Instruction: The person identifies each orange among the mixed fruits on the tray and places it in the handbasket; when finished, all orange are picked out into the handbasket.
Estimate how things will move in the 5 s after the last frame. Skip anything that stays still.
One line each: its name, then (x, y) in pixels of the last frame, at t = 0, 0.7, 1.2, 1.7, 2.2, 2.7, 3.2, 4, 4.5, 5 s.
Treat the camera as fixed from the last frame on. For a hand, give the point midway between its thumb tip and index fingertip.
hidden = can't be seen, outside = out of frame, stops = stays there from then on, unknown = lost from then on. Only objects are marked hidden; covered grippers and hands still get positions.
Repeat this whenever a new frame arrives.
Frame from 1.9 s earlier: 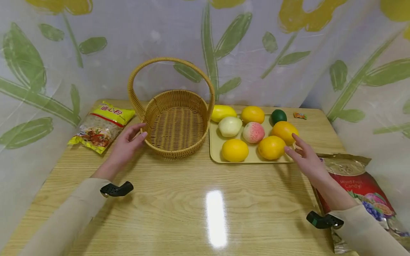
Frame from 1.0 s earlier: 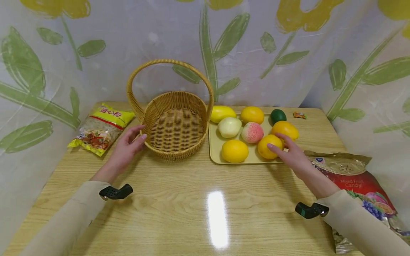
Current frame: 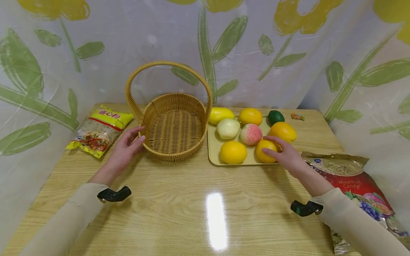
orange: (267, 151) (273, 143) (263, 138) (230, 129) (179, 114) (173, 117) stops
right hand: (257, 143) (264, 134) (258, 126) (224, 117) (168, 106) (163, 109) (162, 110) (163, 109) (162, 108) (209, 121)

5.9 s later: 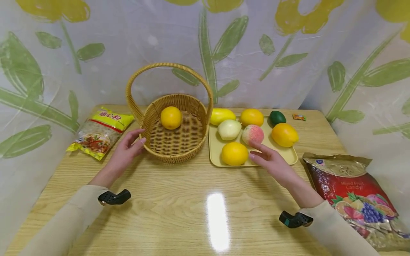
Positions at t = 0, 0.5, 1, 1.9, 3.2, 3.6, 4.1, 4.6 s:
orange: (234, 154) (234, 154) (234, 154) (237, 154) (237, 154) (232, 151) (215, 136) (189, 121)
right hand: (244, 148) (235, 147) (228, 148) (230, 149) (228, 151) (224, 146) (206, 130) (179, 113)

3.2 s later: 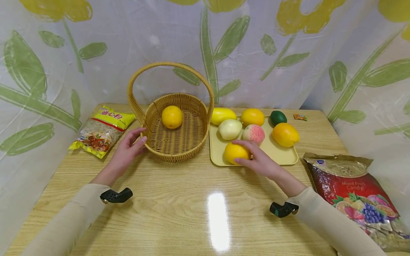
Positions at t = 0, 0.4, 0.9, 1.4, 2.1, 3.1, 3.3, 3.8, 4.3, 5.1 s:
orange: (237, 153) (233, 150) (215, 135) (189, 120) (187, 115) (187, 116) (187, 116) (187, 116) (191, 114) (191, 114)
right hand: (228, 151) (224, 146) (207, 129) (180, 112) (180, 107) (180, 106) (180, 107) (177, 105) (164, 120) (279, 117)

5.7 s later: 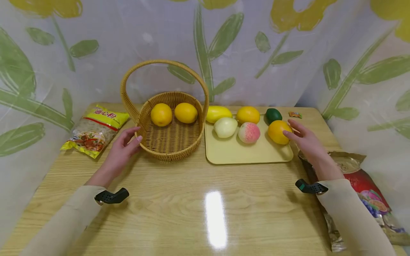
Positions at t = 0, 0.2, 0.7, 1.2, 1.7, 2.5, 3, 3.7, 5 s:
orange: (280, 132) (280, 132) (279, 132) (279, 132) (279, 132) (276, 123) (250, 123) (220, 133) (171, 130)
right hand: (280, 125) (276, 125) (273, 124) (270, 125) (271, 125) (268, 116) (242, 116) (212, 124) (159, 125)

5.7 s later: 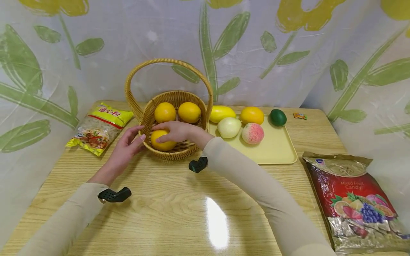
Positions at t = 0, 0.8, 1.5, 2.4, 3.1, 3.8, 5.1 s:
orange: (163, 139) (159, 138) (160, 138) (168, 130) stops
right hand: (151, 134) (151, 133) (154, 131) (184, 142) (260, 100) (251, 108) (249, 110)

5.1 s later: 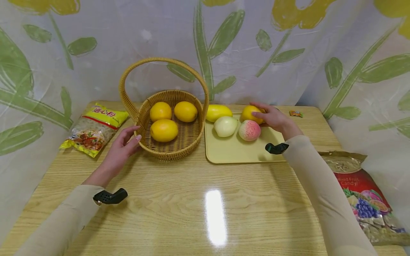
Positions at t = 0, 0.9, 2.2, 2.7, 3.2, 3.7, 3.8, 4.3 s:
orange: (252, 114) (253, 114) (225, 113) (198, 113) (183, 118) (183, 123) (182, 123) (178, 131)
right hand: (245, 109) (244, 109) (217, 106) (188, 107) (173, 113) (172, 121) (171, 120) (167, 129)

